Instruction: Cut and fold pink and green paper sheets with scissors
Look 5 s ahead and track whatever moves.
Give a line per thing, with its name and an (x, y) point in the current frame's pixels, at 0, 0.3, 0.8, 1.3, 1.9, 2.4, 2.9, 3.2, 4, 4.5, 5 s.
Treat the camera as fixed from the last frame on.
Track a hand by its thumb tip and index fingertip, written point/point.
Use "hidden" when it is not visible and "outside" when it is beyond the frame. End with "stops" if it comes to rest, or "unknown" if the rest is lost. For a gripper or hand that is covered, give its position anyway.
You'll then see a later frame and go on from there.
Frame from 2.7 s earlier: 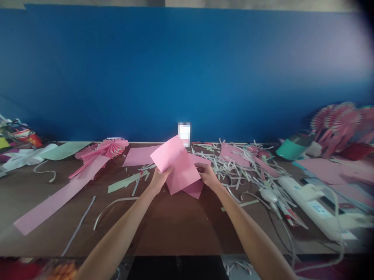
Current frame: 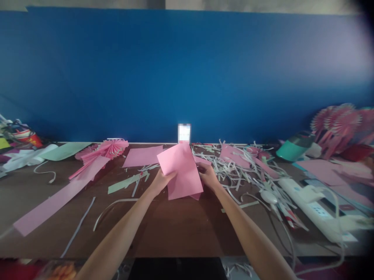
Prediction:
pink paper sheet: (182, 171) (182, 171) (183, 175) (184, 174) (179, 170) (175, 166) (164, 160) (184, 181) (180, 170) stops
black-handled scissors: (199, 167) (199, 167) (200, 167) (201, 166) (206, 164) (203, 165) (199, 161) (199, 160) (200, 168) stops
left hand: (177, 171)/(176, 165) (177, 171)/(175, 165) (180, 175)/(179, 167) (179, 175)/(179, 167) (176, 171)/(175, 165) (170, 167)/(169, 162) (166, 168)/(164, 165) (177, 180)/(177, 173) (175, 171)/(176, 166) (174, 172)/(176, 167) (170, 175)/(173, 173)
right hand: (193, 171)/(191, 165) (194, 170)/(191, 165) (195, 169)/(193, 164) (195, 168)/(193, 164) (203, 160)/(202, 158) (196, 166)/(198, 160) (197, 166)/(202, 157) (198, 167)/(199, 159) (200, 170)/(197, 165) (195, 170)/(191, 168) (199, 172)/(194, 165)

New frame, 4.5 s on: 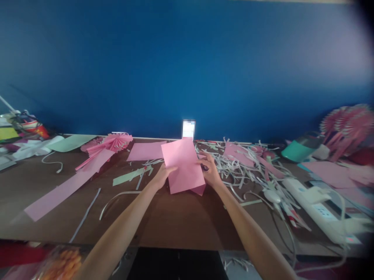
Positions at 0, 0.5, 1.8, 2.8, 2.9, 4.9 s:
pink paper sheet: (183, 166) (183, 164) (183, 167) (192, 182) (191, 175) (186, 170)
pink paper sheet: (199, 188) (199, 188) (203, 179) (185, 159) (210, 186) (205, 187)
left hand: (178, 167)/(180, 163) (174, 170)/(177, 169) (175, 172)/(174, 173) (184, 176)/(185, 173) (182, 172)/(185, 168) unknown
right hand: (199, 167)/(195, 165) (203, 169)/(198, 162) (199, 171)/(195, 170) (200, 164)/(198, 168) (208, 159)/(199, 163) (199, 165)/(201, 156)

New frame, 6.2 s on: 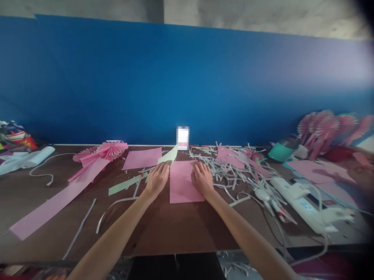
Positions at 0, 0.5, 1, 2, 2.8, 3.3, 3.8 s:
light green paper sheet: (168, 157) (175, 159) (177, 173) (181, 211) (186, 198) (183, 177) (179, 169)
black-handled scissors: hidden hidden hidden hidden (204, 165) (207, 159) (206, 157)
left hand: (166, 169)/(170, 167) (160, 157)/(160, 155) unknown
right hand: (196, 171)/(192, 165) (213, 171)/(208, 172) (200, 177)/(194, 175) (213, 172)/(208, 167) (205, 168)/(205, 163) (211, 165)/(213, 161) (208, 166)/(212, 167)

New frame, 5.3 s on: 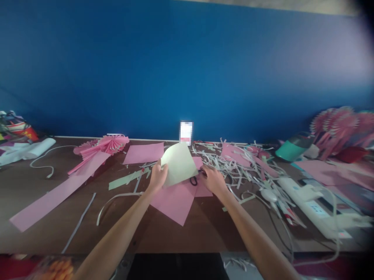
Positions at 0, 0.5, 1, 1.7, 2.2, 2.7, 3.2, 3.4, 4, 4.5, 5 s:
light green paper sheet: (178, 164) (180, 165) (176, 162) (169, 158) stops
black-handled scissors: (197, 177) (197, 177) (204, 170) (204, 169) (201, 171) stops
right hand: (203, 174)/(201, 170) (199, 178)/(199, 170) (211, 175)/(204, 166) (202, 170)/(199, 167) (199, 175)/(197, 173) stops

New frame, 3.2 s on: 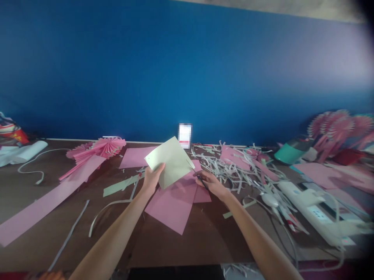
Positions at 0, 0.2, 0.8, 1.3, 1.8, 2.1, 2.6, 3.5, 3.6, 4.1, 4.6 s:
light green paper sheet: (169, 163) (170, 163) (169, 163) (169, 162) (169, 163) (170, 163) (175, 167) stops
left hand: (165, 165)/(162, 163) (164, 165)/(162, 163) (164, 164)/(162, 163) (165, 165)/(163, 164) (165, 164)/(162, 163) (165, 165)/(163, 164) (169, 167)/(168, 166) stops
right hand: (197, 180)/(195, 177) (197, 180)/(195, 177) (197, 181)/(194, 177) (197, 182)/(194, 178) (197, 182)/(194, 178) (196, 182)/(194, 178) (197, 180)/(198, 164) (197, 180)/(196, 177) (197, 181)/(197, 179) (197, 181)/(199, 181) (198, 179)/(199, 181)

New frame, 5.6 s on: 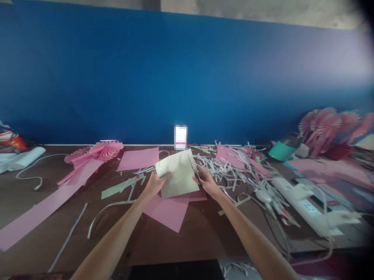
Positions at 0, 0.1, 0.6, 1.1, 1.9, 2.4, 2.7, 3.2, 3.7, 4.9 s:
light green paper sheet: (178, 173) (178, 173) (177, 172) (177, 173) (179, 177) (179, 177) (177, 176) (177, 176) (172, 172) (160, 164)
left hand: (172, 172)/(171, 167) (173, 173)/(171, 167) (172, 172)/(171, 167) (172, 173)/(172, 167) (175, 177)/(174, 168) (174, 175)/(174, 170) (173, 174)/(173, 169) (173, 174)/(173, 169) (168, 170)/(167, 167) (158, 167)/(154, 163)
right hand: (193, 177)/(191, 170) (193, 176)/(191, 171) (192, 177)/(197, 179) (192, 179)/(197, 179) (193, 176)/(198, 178) (193, 176)/(198, 178) (193, 177)/(198, 179) (192, 176)/(199, 178) (194, 177)/(195, 169) (196, 180)/(194, 165)

